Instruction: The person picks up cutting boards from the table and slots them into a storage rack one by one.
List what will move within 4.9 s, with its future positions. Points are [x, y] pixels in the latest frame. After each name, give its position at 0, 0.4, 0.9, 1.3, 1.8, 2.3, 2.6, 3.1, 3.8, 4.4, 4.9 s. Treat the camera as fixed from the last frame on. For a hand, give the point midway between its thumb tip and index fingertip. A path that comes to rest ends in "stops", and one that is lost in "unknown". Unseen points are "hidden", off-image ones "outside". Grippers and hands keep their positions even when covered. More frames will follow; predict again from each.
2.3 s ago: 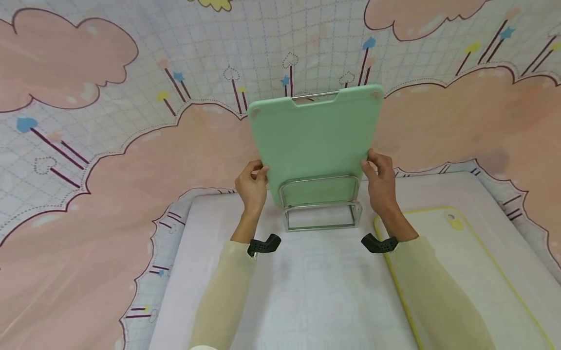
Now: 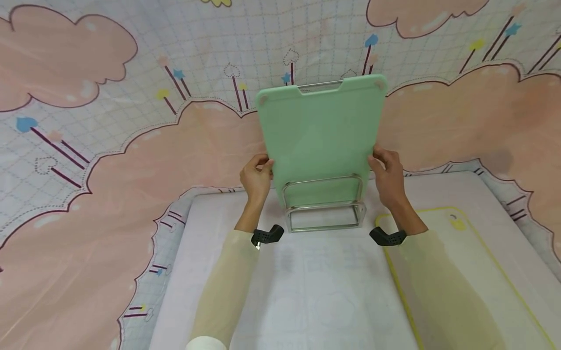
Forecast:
white cutting board with yellow rim: [462, 281] [462, 281] [462, 281] [462, 281] [462, 281] [462, 281] [462, 281] [462, 281] [462, 281] [462, 281] [450, 273]
left hand: [266, 158] [266, 156] [266, 154] [266, 154] [267, 157] [275, 169] [301, 188] [340, 221] [379, 261] [388, 271] [393, 277]
right hand: [365, 152] [364, 149] [363, 149] [363, 147] [365, 150] [375, 163] [392, 175] [424, 204] [484, 249] [499, 259] [499, 260]

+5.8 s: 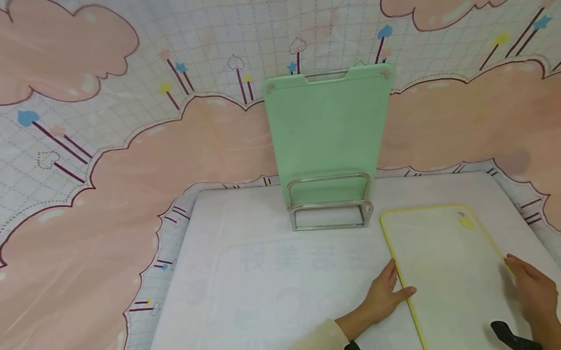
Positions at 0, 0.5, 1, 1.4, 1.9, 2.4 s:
white cutting board with yellow rim: [457, 271] [453, 266] [450, 261] [446, 256] [443, 252] [443, 249]
left hand: [397, 273] [395, 264] [393, 255] [391, 251] [390, 245] [389, 241]
right hand: [508, 256] [502, 250] [498, 243] [494, 237] [491, 233] [488, 230]

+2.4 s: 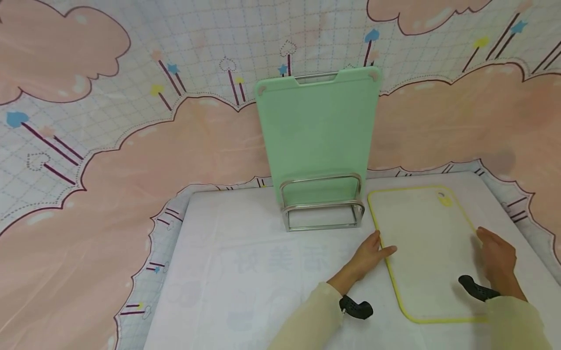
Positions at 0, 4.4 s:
white cutting board with yellow rim: [432, 247] [449, 216]
left hand: [380, 240] [394, 203]
right hand: [476, 228] [497, 191]

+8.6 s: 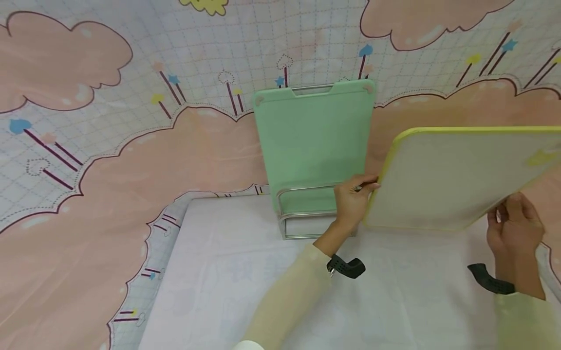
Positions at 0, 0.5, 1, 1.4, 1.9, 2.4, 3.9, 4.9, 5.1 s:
white cutting board with yellow rim: [452, 183] [437, 180] [427, 177] [415, 176] [401, 175] [392, 176] [363, 176] [347, 176] [344, 175]
left hand: [374, 181] [360, 178] [351, 180] [340, 178] [329, 178] [321, 177] [296, 178] [282, 178] [280, 177]

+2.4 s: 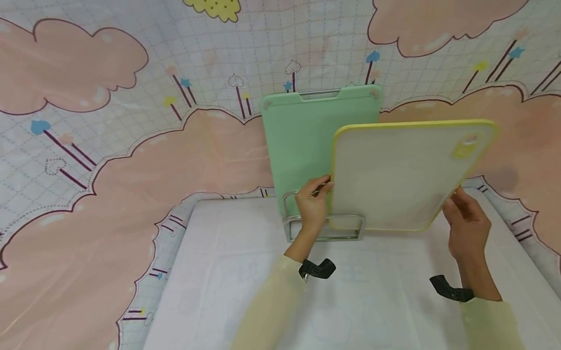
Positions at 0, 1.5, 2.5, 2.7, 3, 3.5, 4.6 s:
white cutting board with yellow rim: [398, 180] [369, 180] [353, 179] [350, 178] [345, 178] [337, 178] [328, 177]
left hand: [327, 180] [302, 180] [288, 180] [286, 179] [282, 178] [273, 181] [266, 180]
right hand: [443, 193] [415, 194] [399, 193] [397, 193] [392, 192] [384, 191] [374, 189]

